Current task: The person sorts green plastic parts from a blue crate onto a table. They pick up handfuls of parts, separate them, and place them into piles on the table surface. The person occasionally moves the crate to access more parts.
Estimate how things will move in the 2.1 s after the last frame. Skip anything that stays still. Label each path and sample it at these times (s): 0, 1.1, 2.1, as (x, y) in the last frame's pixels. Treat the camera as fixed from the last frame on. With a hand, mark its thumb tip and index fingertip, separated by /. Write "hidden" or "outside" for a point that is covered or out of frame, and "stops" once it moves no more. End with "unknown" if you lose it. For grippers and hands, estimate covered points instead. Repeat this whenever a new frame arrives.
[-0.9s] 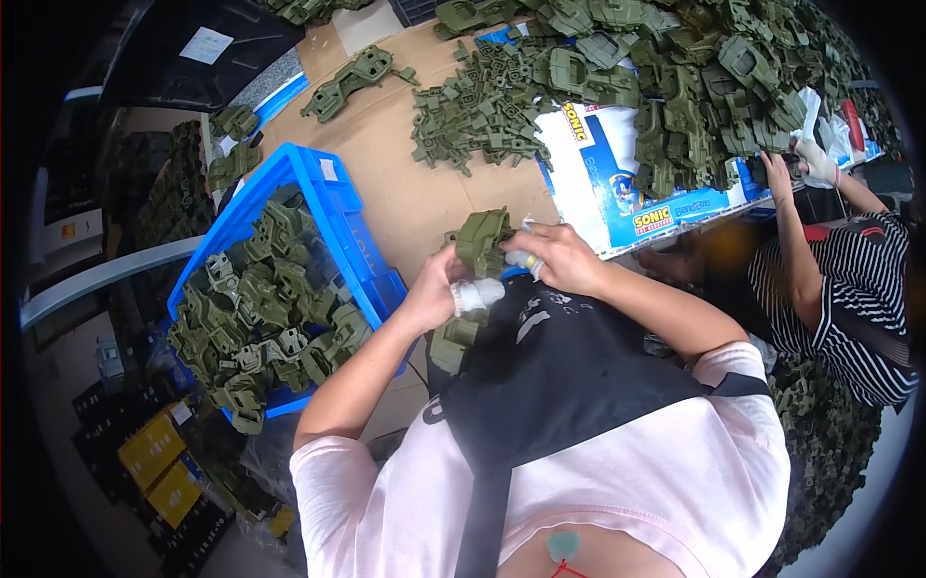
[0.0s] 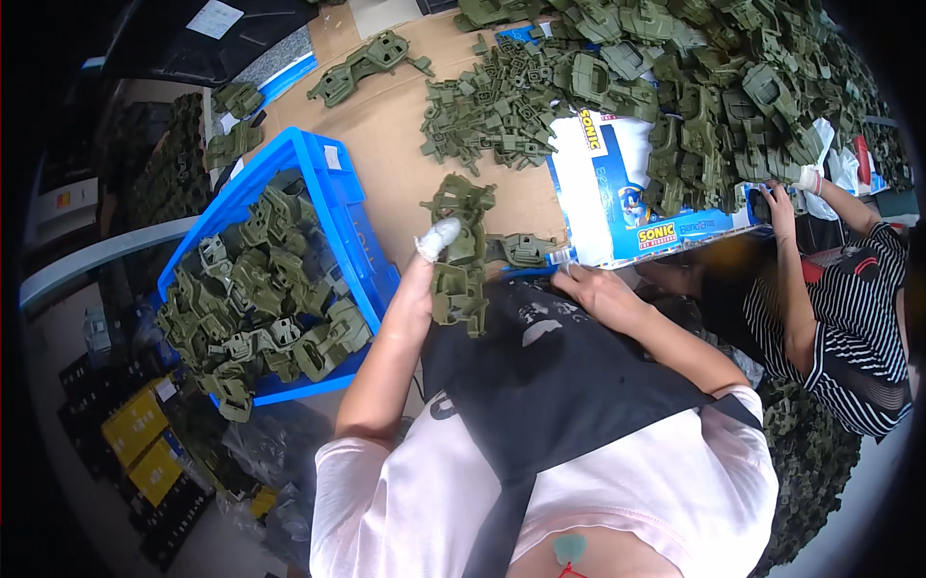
long green plastic shell: (460, 253) (491, 277) (451, 201)
left hand: (449, 222)/(466, 222) (497, 242)/(506, 241) (477, 220)/(431, 179)
right hand: (577, 285)/(557, 270) (537, 319)/(514, 315) (498, 279)/(507, 209)

